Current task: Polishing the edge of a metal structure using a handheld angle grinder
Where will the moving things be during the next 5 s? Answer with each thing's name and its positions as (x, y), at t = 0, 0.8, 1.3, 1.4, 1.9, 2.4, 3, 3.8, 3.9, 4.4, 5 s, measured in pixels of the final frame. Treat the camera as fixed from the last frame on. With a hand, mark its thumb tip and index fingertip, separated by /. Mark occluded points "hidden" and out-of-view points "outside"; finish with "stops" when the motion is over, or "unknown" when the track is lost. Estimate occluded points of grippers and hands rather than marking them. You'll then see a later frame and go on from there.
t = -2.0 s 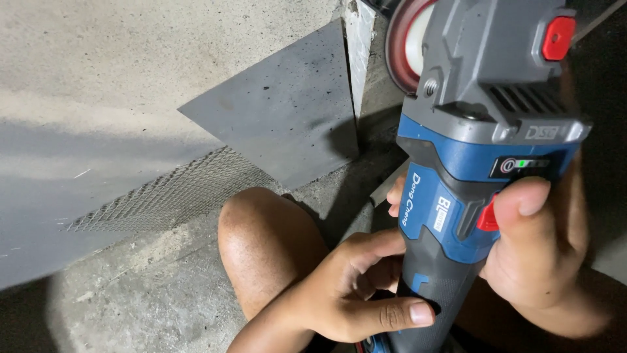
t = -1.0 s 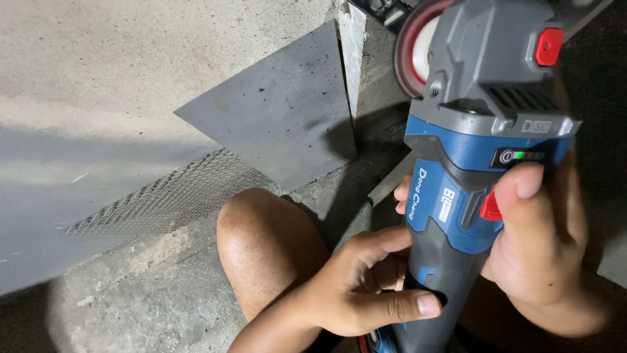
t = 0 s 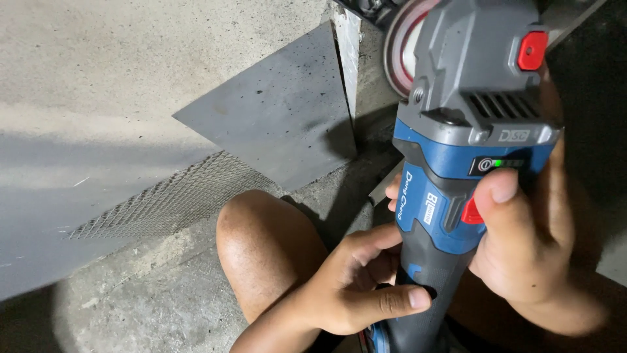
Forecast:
blue and gray angle grinder: (460, 165) (466, 167) (458, 167) (458, 168) (448, 170) (441, 171) (452, 168) (438, 171) (438, 171) (436, 172) (442, 171)
left hand: (424, 300)/(440, 257) (429, 288)/(442, 250) (427, 282)/(433, 256) (430, 280)/(436, 255) (431, 273)/(438, 229) (424, 268)/(430, 233) (438, 266)/(438, 233) (420, 264)/(425, 215) (419, 263)/(425, 216) (419, 261)/(425, 221) (423, 261)/(429, 224)
right hand: (493, 176)/(516, 67) (506, 166)/(535, 59) (495, 160)/(558, 49) (488, 159)/(557, 51) (478, 166)/(549, 44) (469, 167)/(549, 43) (478, 163)/(553, 51) (471, 170)/(544, 33) (472, 170)/(541, 31) (470, 174)/(534, 31) (474, 171)/(537, 43)

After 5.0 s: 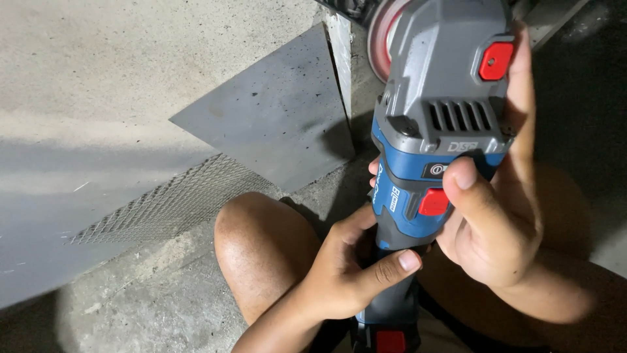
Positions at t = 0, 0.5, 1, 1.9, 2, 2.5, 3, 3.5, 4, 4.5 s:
right hand: (459, 167)/(522, 39) (462, 165)/(525, 46) (453, 169)/(513, 38) (456, 168)/(522, 47) (455, 170)/(519, 43) (451, 173)/(509, 40) (458, 166)/(521, 44) (448, 172)/(506, 36) (469, 163)/(512, 41) (460, 165)/(499, 33)

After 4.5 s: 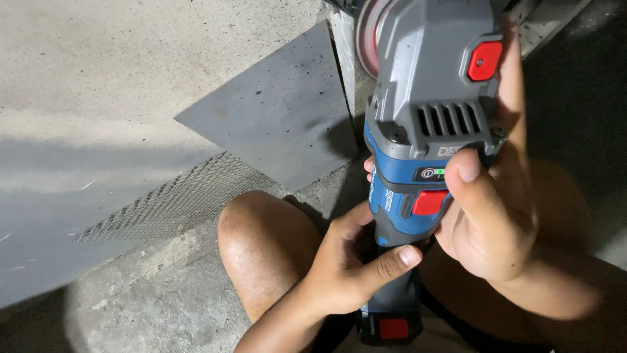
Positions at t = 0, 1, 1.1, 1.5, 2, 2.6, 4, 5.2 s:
blue and gray angle grinder: (423, 170) (449, 168) (450, 168) (447, 165) (438, 165) (451, 169) (419, 163) (437, 167)
left hand: (415, 253)/(421, 214) (440, 248)/(444, 220) (442, 246)/(443, 224) (437, 251)/(442, 221) (430, 249)/(435, 215) (439, 249)/(443, 224) (426, 241)/(407, 188) (438, 250)/(417, 209)
right hand: (462, 161)/(502, 30) (502, 149)/(523, 52) (506, 147)/(525, 51) (501, 143)/(526, 45) (500, 140)/(510, 20) (500, 149)/(519, 50) (455, 163)/(505, 47) (471, 158)/(519, 59)

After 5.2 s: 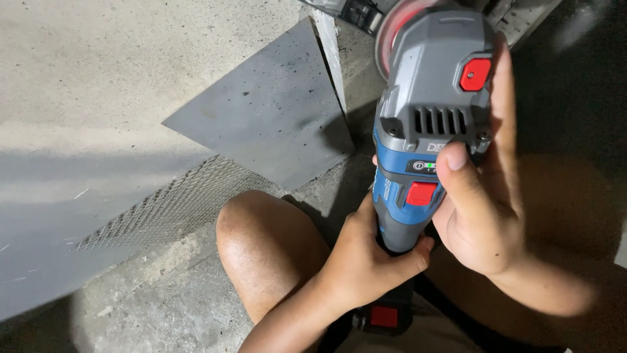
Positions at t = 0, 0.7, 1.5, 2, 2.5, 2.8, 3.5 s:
left hand: (428, 243)/(408, 203) (424, 238)/(404, 191) (445, 245)/(421, 193) (434, 239)/(412, 179) (423, 237)/(405, 191) (429, 237)/(411, 194) (432, 241)/(417, 200)
right hand: (451, 150)/(499, 46) (446, 150)/(486, 22) (462, 146)/(507, 47) (453, 154)/(479, 20) (448, 154)/(482, 31) (456, 154)/(491, 31) (465, 151)/(497, 49)

